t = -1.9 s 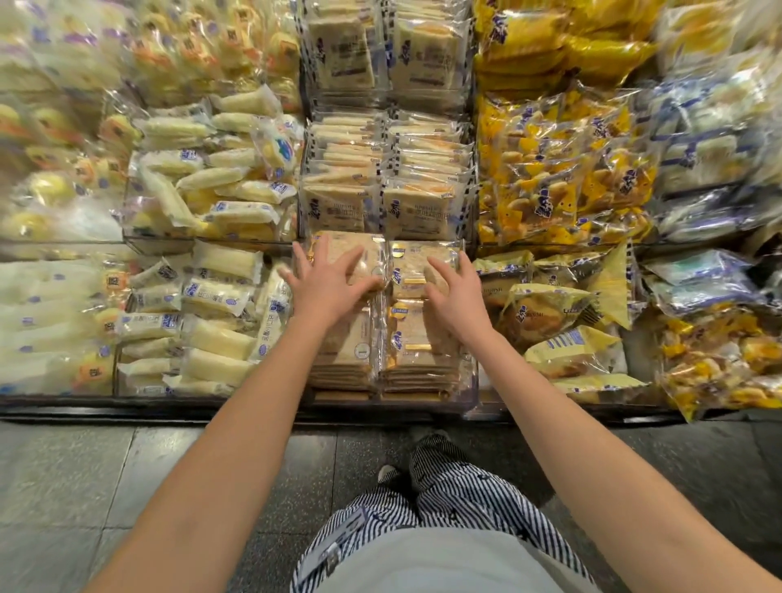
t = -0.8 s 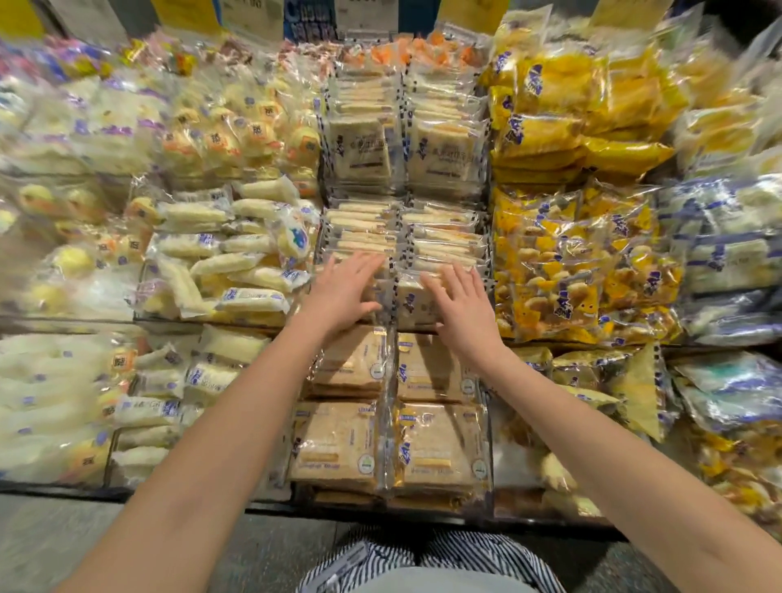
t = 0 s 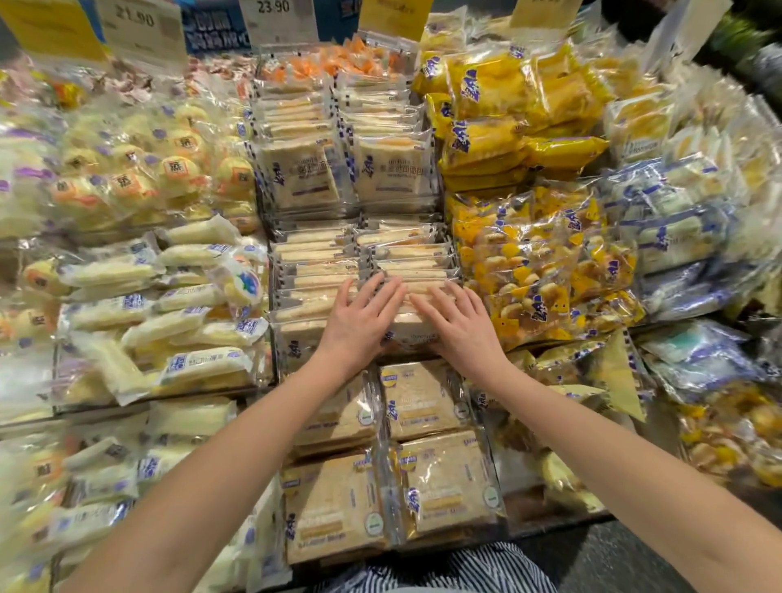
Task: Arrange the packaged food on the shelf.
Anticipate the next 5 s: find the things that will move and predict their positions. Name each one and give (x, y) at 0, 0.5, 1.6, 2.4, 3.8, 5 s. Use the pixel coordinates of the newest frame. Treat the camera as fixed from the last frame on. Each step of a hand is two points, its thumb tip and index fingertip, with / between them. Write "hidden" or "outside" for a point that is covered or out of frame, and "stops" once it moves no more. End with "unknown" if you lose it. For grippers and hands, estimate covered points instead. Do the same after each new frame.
left hand: (392, 338)/(402, 278) (393, 281)/(394, 259) (394, 243)/(395, 223) (389, 242)/(391, 225) (366, 238)/(373, 230) (391, 357)/(414, 307)
right hand: (435, 354)/(416, 296) (437, 294)/(449, 265) (412, 233)/(428, 213) (403, 234)/(411, 214) (431, 240)/(421, 238) (427, 311)/(432, 287)

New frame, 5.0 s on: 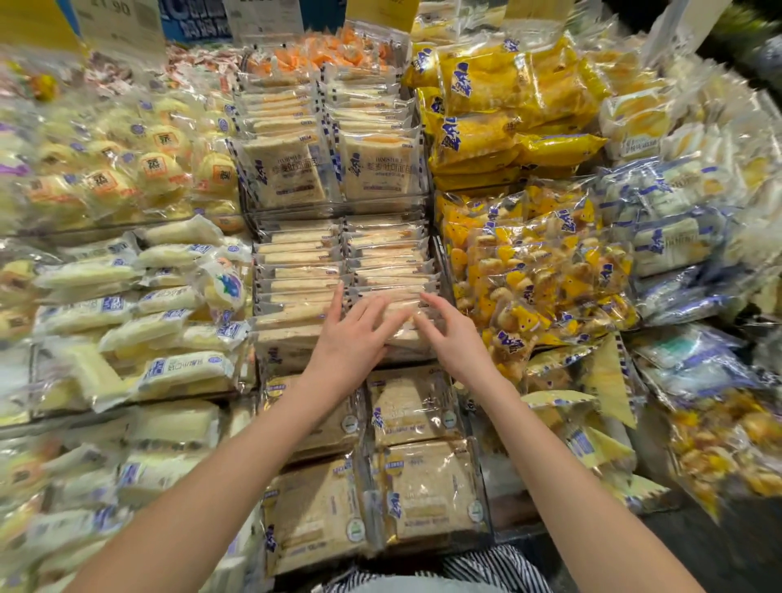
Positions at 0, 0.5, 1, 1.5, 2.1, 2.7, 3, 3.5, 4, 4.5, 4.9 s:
left hand: (376, 361)/(400, 310) (406, 343)/(403, 285) (304, 343)/(285, 304) (264, 302)/(269, 297) (262, 294)/(263, 296) (313, 318)/(307, 286) (328, 273)/(319, 242) (330, 251)/(324, 223) (321, 186)/(307, 113) (313, 196)/(314, 125) (307, 115)/(296, 89)
right hand: (412, 315)/(419, 290) (434, 348)/(452, 300) (338, 329)/(339, 302) (331, 329)/(340, 311) (319, 326)/(326, 313) (315, 318)/(323, 320) (354, 291)/(366, 264) (360, 256)/(371, 232) (367, 178)/(359, 135) (368, 191)/(357, 125) (347, 136)/(350, 102)

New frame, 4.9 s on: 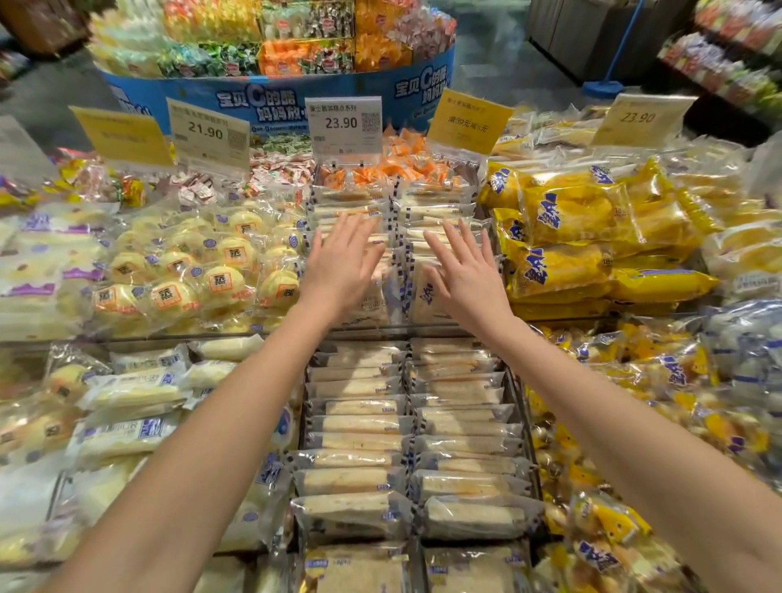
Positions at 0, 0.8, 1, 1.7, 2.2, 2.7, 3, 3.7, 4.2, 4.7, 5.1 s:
left hand: (383, 242)/(372, 213) (429, 212)/(422, 207) (415, 215)/(406, 212) (422, 188)/(423, 177) (403, 199)/(397, 203) (385, 213)/(368, 203) (392, 209)/(381, 179) (384, 229)/(371, 201) (384, 258)/(375, 227) (392, 319)/(390, 265) (534, 353)/(558, 288)
right hand: (422, 263)/(427, 227) (450, 224)/(447, 214) (449, 227)/(445, 223) (437, 201)/(445, 192) (419, 201)/(423, 200) (421, 194)/(424, 189) (430, 196)/(443, 206) (403, 213)/(407, 198) (415, 224)/(421, 208) (431, 306)/(438, 262) (624, 362)/(645, 313)

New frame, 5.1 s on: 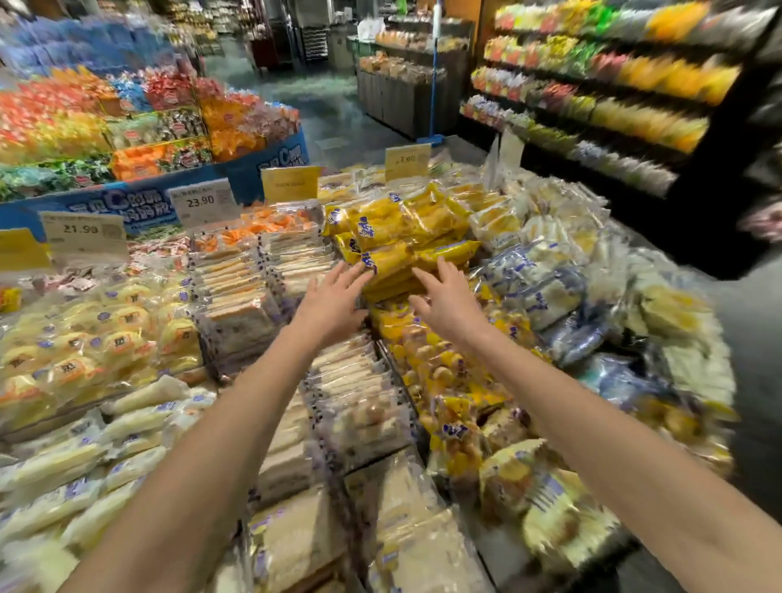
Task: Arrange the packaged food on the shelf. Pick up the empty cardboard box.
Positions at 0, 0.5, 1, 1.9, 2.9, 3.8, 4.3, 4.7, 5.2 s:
left hand: (366, 308)/(368, 265) (720, 353)/(743, 299) outside outside outside outside outside outside outside
right hand: (412, 293)/(418, 264) (775, 389)/outside outside outside outside unknown

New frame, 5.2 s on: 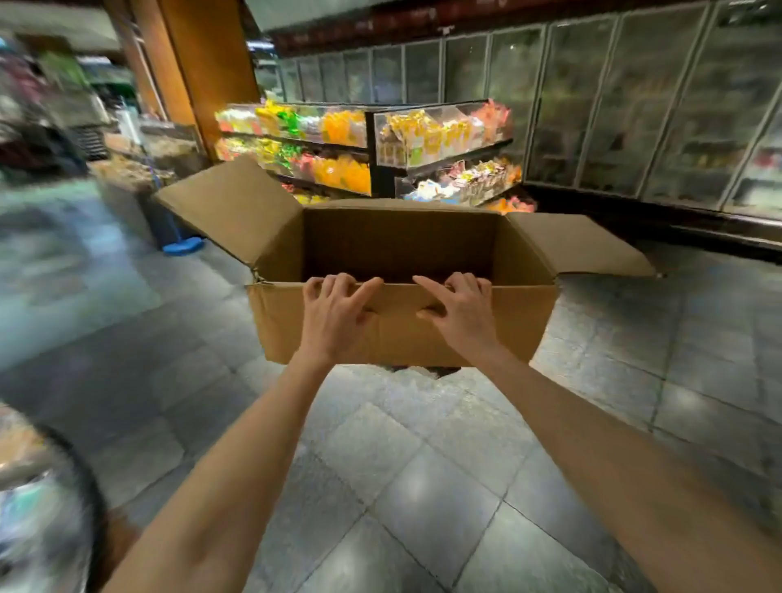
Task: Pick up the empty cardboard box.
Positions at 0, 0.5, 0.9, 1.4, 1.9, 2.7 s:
open brown cardboard box: (401, 276) (294, 252) (274, 230) (305, 219) (329, 239) (356, 327)
left hand: (367, 316)/(373, 283) (280, 292)/(279, 266) (264, 256)/(266, 241) (299, 238)/(302, 227) (322, 252)/(329, 246) (346, 339)/(351, 332)
right hand: (423, 317)/(423, 279) (316, 281)/(310, 259) (289, 250)/(289, 238) (316, 238)/(320, 229) (334, 256)/(341, 249) (358, 344)/(362, 334)

